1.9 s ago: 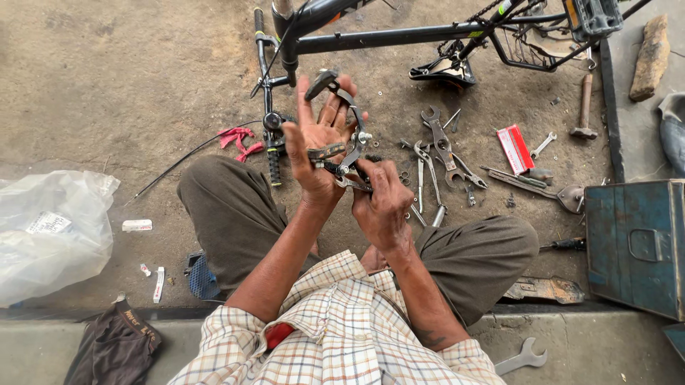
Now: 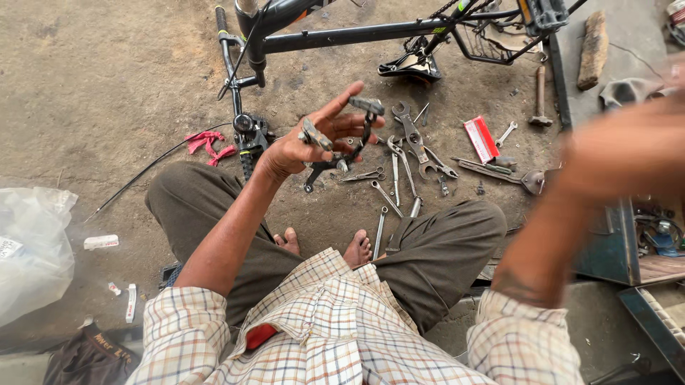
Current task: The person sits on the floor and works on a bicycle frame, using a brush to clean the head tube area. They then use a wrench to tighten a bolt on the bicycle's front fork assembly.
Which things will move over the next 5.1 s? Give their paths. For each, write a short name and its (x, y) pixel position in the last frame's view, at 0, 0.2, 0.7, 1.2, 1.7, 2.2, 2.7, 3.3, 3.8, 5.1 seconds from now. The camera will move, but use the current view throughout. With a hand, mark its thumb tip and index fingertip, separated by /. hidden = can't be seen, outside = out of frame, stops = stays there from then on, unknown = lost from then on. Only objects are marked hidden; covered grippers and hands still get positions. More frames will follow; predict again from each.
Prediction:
bicycle brake caliper: (342, 148) (340, 134) (337, 123) (330, 131) (335, 131) (262, 150) (240, 165) (235, 171) (225, 157) (213, 177)
small open-ended wrench: hidden (426, 76) (414, 93) (403, 110) (391, 127) (314, 130) (277, 136) (271, 137) (239, 139) (232, 144)
left hand: (328, 161)/(359, 83) (326, 151)/(353, 75) (328, 134)/(358, 62) (311, 143)/(342, 82) (313, 153)/(341, 106) (256, 165)/(264, 117) (227, 171)/(228, 119) (175, 176)/(170, 121) (168, 108)/(177, 103) (210, 130)/(232, 136)
right hand: (647, 51)/outside (459, 95)/(459, 71) (532, 53)/(532, 4) (481, 113)/(488, 82) (403, 145)/(403, 123) (329, 140)/(319, 122) (288, 152)/(276, 127) (281, 152)/(270, 131) (249, 154)/(237, 130) (237, 149)/(225, 142)

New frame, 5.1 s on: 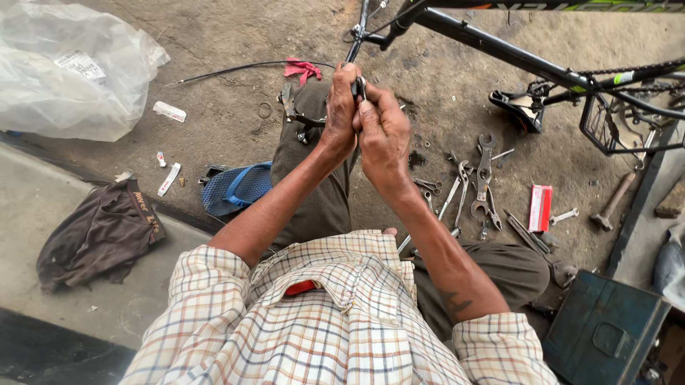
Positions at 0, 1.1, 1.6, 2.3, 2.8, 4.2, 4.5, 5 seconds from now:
bicycle brake caliper: (319, 112) (329, 113) (401, 102) (412, 101) (375, 190) (437, 156) (443, 155) (442, 162)
small open-ended wrench: (363, 94) (385, 117) (399, 155) (456, 165) (390, 190) hidden hidden hidden
left hand: (344, 69)/(356, 84) (357, 67)/(385, 85) (393, 57)/(461, 105) (423, 72)/(443, 95) (392, 154)/(393, 167) (435, 85)/(459, 118) (436, 93)/(466, 112) (452, 98)/(478, 116)
right hand: (366, 102)/(357, 89) (395, 125)/(384, 104) (403, 164)/(418, 120) (448, 179)/(458, 154) (394, 199)/(395, 187) (423, 179)/(425, 172) (427, 179)/(425, 176) (422, 183)/(426, 176)

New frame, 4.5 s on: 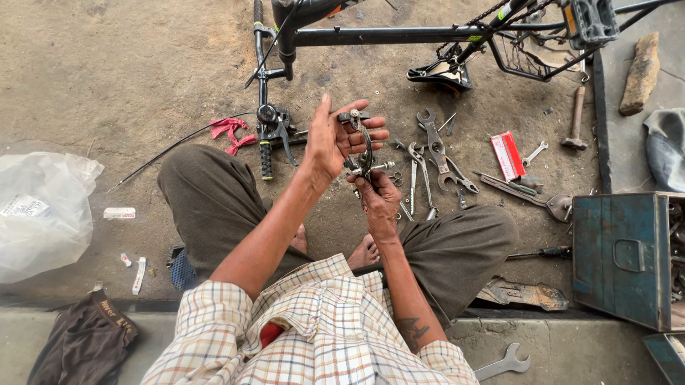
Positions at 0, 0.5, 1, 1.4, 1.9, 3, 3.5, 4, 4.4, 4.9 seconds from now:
bicycle brake caliper: (363, 150) (361, 156) (346, 156) (307, 193) (308, 195) hidden (305, 202) (309, 199) (313, 190) (308, 184)
small open-ended wrench: hidden hidden hidden (346, 199) (325, 201) hidden hidden hidden hidden hidden
left hand: (323, 98)/(365, 102) (334, 97)/(371, 102) (356, 168)/(346, 157) (326, 185)/(322, 180) (317, 197)/(318, 189) unknown
right hand: (361, 177)/(359, 175) (354, 183)/(357, 175) (337, 197)/(336, 189) (343, 210)/(344, 201) (325, 206)/(327, 202) (319, 211)/(324, 212) (312, 206)/(317, 205) (315, 202)/(319, 205) (311, 200)/(315, 202) (312, 198)/(312, 197)

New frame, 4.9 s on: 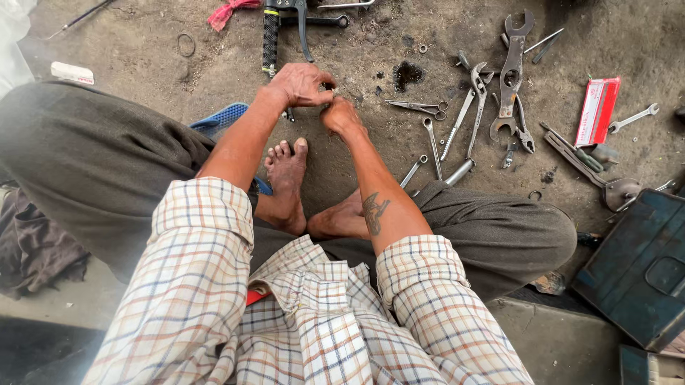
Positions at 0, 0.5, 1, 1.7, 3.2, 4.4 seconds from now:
bicycle brake caliper: (324, 89) (323, 96) (329, 100) (334, 28) outside outside
small open-ended wrench: hidden hidden hidden (366, 46) outside outside
left hand: (339, 94)/(339, 80) (350, 99)/(321, 87) (341, 92)/(323, 87) (362, 1)/(335, 24) outside outside
right hand: (326, 109)/(327, 105) (319, 111)/(327, 114) (328, 112)/(342, 92) (364, 54)/(359, 47) outside outside

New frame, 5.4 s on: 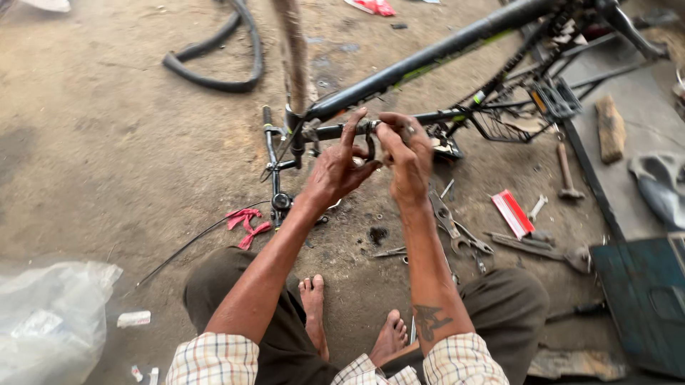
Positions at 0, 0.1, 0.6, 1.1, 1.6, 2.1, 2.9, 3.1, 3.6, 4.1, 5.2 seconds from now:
bicycle brake caliper: (359, 137) (365, 143) (375, 167) (362, 170) (356, 164) (358, 163) (362, 165) (362, 173) (370, 168) (360, 166) (359, 186)
small open-ended wrench: hidden hidden (426, 164) (409, 165) (396, 171) (377, 234) (369, 295) stops
long double ring spanner: (420, 278) (420, 278) (420, 278) (420, 278) (420, 278) (420, 278) (420, 278) (420, 278) (405, 298) (411, 199) (443, 194)
left hand: (373, 167)/(354, 108) (370, 169)/(359, 112) (375, 189)/(378, 137) (366, 187)/(377, 144) (368, 190)/(367, 140) (363, 158)/(371, 156) (373, 156)/(365, 167) (370, 164)/(361, 175) (366, 154)/(367, 170) (362, 143)/(360, 167) (361, 148)/(363, 173)
right hand: (384, 128)/(383, 121) (379, 129)/(372, 134) (398, 163)/(395, 159) (396, 159)/(391, 157) (393, 156)/(380, 156) (368, 237)/(364, 240) (392, 275)/(393, 267) (426, 275)/(424, 268) (408, 298)/(410, 286) (414, 216)/(415, 197) (435, 204)/(443, 186)

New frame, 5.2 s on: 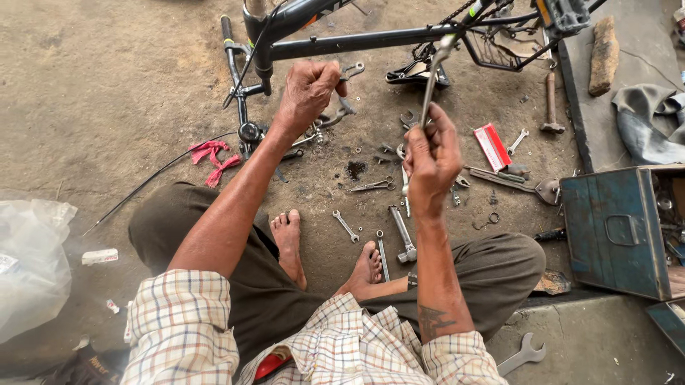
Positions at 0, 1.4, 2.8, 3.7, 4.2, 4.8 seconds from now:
bicycle brake caliper: (334, 110) (346, 97) (316, 36) (323, 60) (336, 82) (329, 88)
small open-ended wrench: (346, 226) (346, 226) (344, 222) (358, 118) (357, 99) (367, 106)
long double ring spanner: (425, 112) (394, 76) (369, 210) stops
left hand: (336, 63)/(339, 95) (299, 39)/(310, 45) (325, 47)/(325, 45) (314, 43)/(344, 76) (340, 78)/(350, 90) (365, 100)/(363, 99)
right hand: (416, 130)/(426, 109) (362, 79)/(371, 66) (351, 232)/(349, 215) (368, 132)/(358, 132) (368, 108)/(357, 115) (379, 114)/(369, 115)

